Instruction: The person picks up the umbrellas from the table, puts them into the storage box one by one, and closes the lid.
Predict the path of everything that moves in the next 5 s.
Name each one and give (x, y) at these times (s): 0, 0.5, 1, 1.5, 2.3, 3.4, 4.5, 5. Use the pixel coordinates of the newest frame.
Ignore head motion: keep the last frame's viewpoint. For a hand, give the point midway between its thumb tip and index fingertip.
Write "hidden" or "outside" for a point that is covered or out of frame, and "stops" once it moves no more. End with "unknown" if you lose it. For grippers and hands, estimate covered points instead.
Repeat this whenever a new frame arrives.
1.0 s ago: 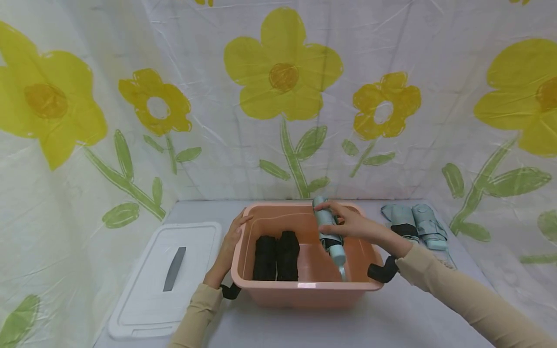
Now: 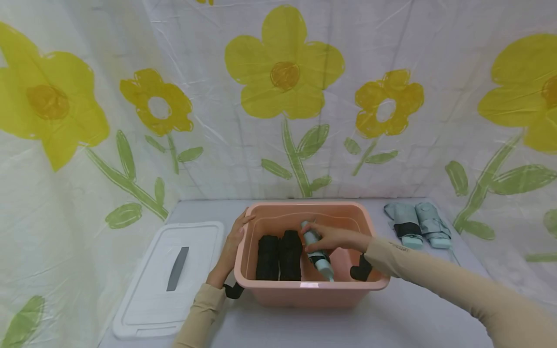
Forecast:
light blue folded umbrella: (316, 249) (312, 260) stops
right hand: (300, 241) (298, 254) (298, 256) (298, 255) (301, 241) (341, 205) (381, 215) (388, 222)

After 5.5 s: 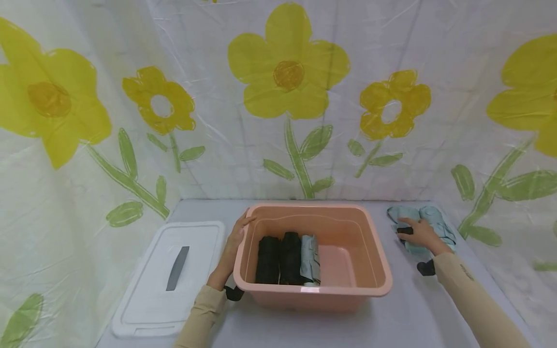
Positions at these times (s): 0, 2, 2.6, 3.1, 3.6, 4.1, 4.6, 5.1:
light blue folded umbrella with black band: (408, 227) (407, 227) (404, 228) (402, 222) (400, 215) (395, 207) (383, 203) (367, 216)
right hand: (396, 227) (395, 227) (393, 219) (393, 212) (390, 204) (386, 195) (376, 191) (359, 201)

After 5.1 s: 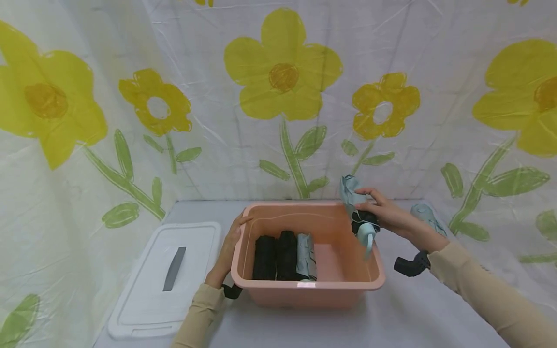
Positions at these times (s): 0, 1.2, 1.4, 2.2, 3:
light blue folded umbrella with black band: (359, 210) (331, 237) (330, 238) (324, 250) (318, 255)
right hand: (353, 199) (321, 227) (318, 230) (313, 244) (310, 251)

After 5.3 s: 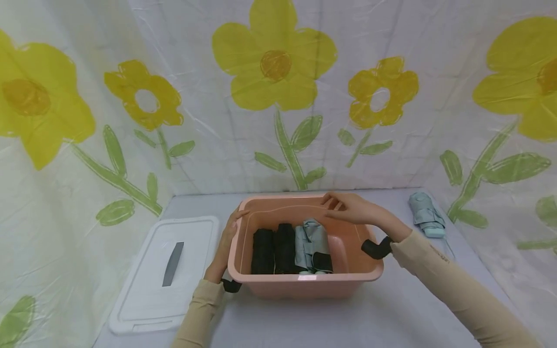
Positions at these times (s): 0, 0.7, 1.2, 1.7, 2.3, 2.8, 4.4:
right hand: (319, 210) (362, 189) (382, 196) (399, 208) (410, 213) (413, 214) (408, 218)

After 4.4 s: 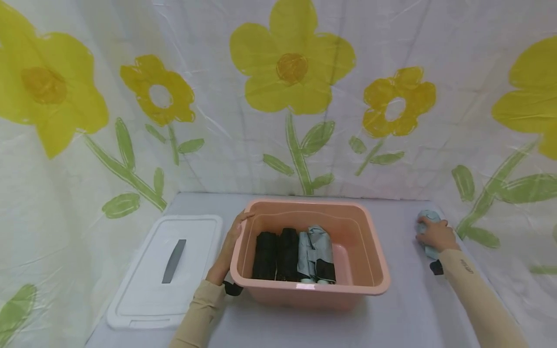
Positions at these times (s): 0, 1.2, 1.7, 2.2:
light blue folded umbrella: (431, 233) (406, 227) (403, 219) (393, 217)
right hand: (415, 230) (395, 214) (395, 203) (388, 198)

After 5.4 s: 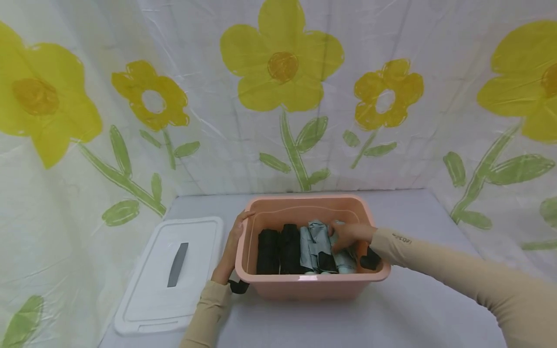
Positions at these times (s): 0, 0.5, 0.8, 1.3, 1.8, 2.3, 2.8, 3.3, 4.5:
right hand: (329, 244) (330, 246) (330, 243) (329, 230) (340, 213) (353, 209) (352, 209) (350, 213) unknown

